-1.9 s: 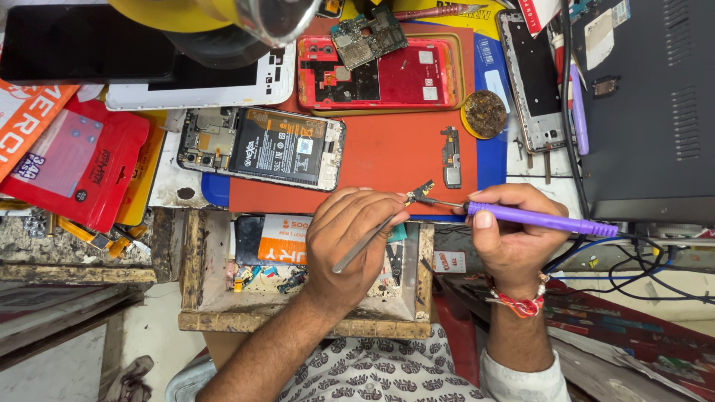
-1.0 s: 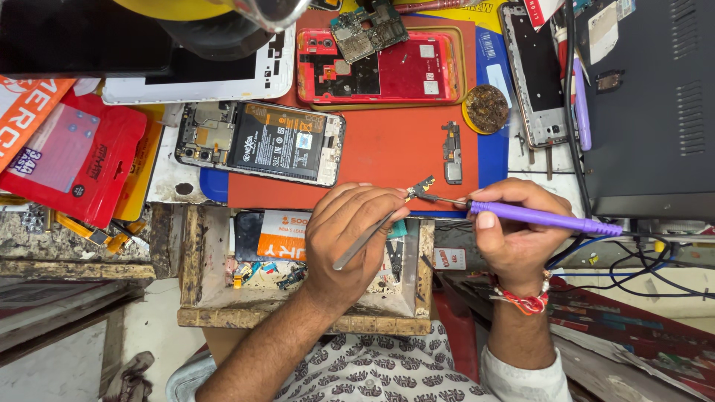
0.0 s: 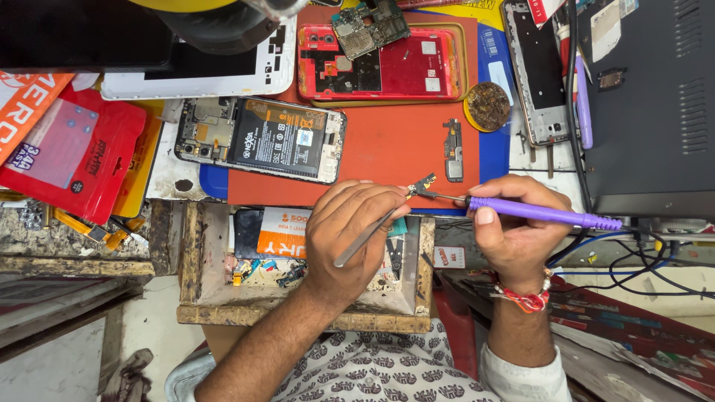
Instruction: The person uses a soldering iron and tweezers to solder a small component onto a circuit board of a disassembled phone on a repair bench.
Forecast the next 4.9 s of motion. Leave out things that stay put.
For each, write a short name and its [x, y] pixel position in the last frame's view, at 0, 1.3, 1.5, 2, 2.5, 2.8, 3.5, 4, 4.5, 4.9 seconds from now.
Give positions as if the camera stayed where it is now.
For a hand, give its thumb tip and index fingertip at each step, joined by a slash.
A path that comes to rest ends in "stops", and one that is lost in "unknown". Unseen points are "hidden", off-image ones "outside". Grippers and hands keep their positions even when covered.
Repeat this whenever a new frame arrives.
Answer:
purple soldering iron: [524, 210] [526, 208] [526, 208] [524, 207] [523, 206] [524, 211] [580, 153] [562, 132] [554, 223] [529, 223]
metal tweezers: [368, 233] [368, 232] [368, 233] [369, 232] [368, 232] [371, 231] [369, 238] [361, 224] [385, 237] [380, 238]
small narrow circuit board: [421, 185] [422, 184] [422, 186] [422, 185] [421, 186] [424, 188] [425, 202] [416, 196] [431, 215] [433, 205]
left hand: [405, 205]/[399, 201] [405, 205]/[400, 200] [407, 205]/[400, 201] [404, 205]/[399, 200] [404, 205]/[399, 199] [408, 206]/[402, 200] [401, 217]/[401, 210] [394, 207]/[393, 201] [407, 225]/[405, 219] [411, 220]/[409, 215]
right hand: [481, 203]/[481, 193] [482, 200]/[482, 189] [481, 200]/[482, 189] [481, 198]/[480, 189] [479, 197]/[478, 189] [481, 202]/[480, 191] [543, 132]/[556, 123] [529, 117]/[538, 110] [521, 208]/[524, 189] [493, 212]/[494, 205]

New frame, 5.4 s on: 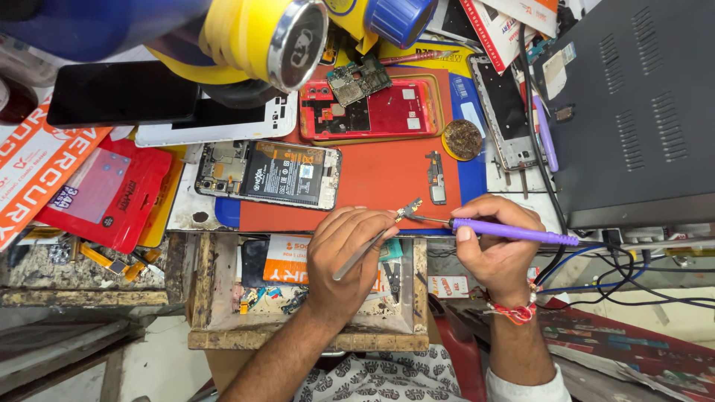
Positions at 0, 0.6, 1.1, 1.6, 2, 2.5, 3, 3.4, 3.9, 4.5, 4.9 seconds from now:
purple soldering iron: [497, 229] [496, 224] [496, 225] [495, 225] [497, 224] [496, 222] [496, 222] [494, 221] [495, 221] [503, 224] [458, 224]
right hand: [461, 222]/[463, 213] [458, 218]/[462, 210] [458, 218]/[460, 210] [458, 217]/[459, 209] [459, 218]/[460, 209] [458, 217]/[459, 208] [459, 217]/[461, 209] [458, 216]/[459, 208] [459, 215]/[458, 208] [477, 212]/[478, 190] [407, 230]/[430, 196]

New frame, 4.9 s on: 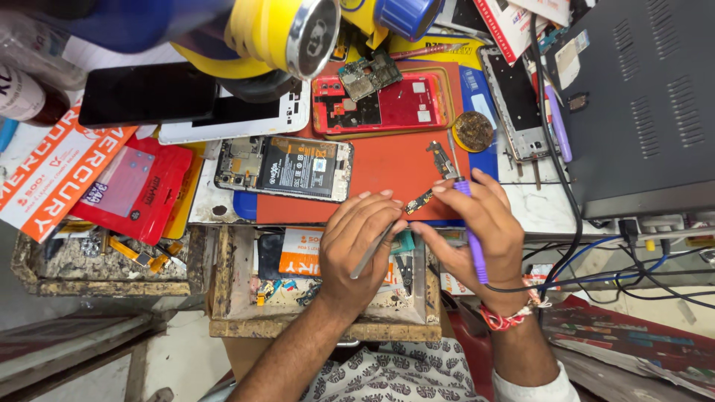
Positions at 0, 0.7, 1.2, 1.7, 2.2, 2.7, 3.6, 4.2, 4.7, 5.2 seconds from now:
purple soldering iron: [469, 218] [461, 209] [539, 209] [500, 224] [495, 218] [494, 215] [497, 224] [492, 221] stops
metal tweezers: [372, 249] [366, 249] [364, 246] [364, 246] [363, 245] stops
small narrow circuit board: [418, 202] [407, 202] [407, 199] [408, 197] [405, 197] stops
right hand: [418, 225]/[440, 190] [427, 213]/[432, 179] [513, 203]/[510, 192] [467, 208]/[472, 206] [457, 203]/[462, 203] [456, 202]/[461, 204] [458, 210]/[465, 208] [455, 207]/[460, 205] stops

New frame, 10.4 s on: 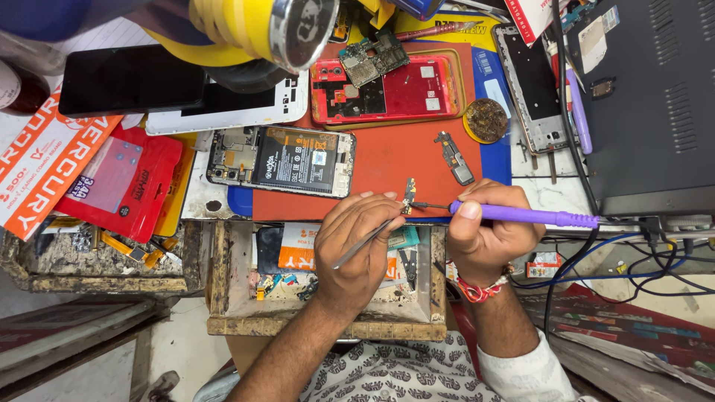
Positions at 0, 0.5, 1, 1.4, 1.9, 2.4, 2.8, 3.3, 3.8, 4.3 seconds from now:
purple soldering iron: [506, 213] [506, 213] [507, 212] [506, 216] [522, 218] outside outside outside outside outside
metal tweezers: [365, 240] [366, 240] [365, 239] [366, 239] [362, 236] [366, 228] [353, 221] [433, 187] hidden hidden
left hand: [401, 215]/[395, 211] [400, 215]/[396, 211] [400, 214]/[396, 210] [400, 215]/[396, 211] [399, 214]/[396, 211] [391, 220]/[394, 211] [388, 214]/[384, 207] [395, 219]/[390, 213] [426, 107]/[426, 106] [453, 120]/[448, 110]
right hand: [467, 200]/[472, 201] [465, 200]/[472, 201] [467, 200]/[473, 200] [466, 200]/[472, 202] [494, 202]/[514, 186] outside outside outside outside outside

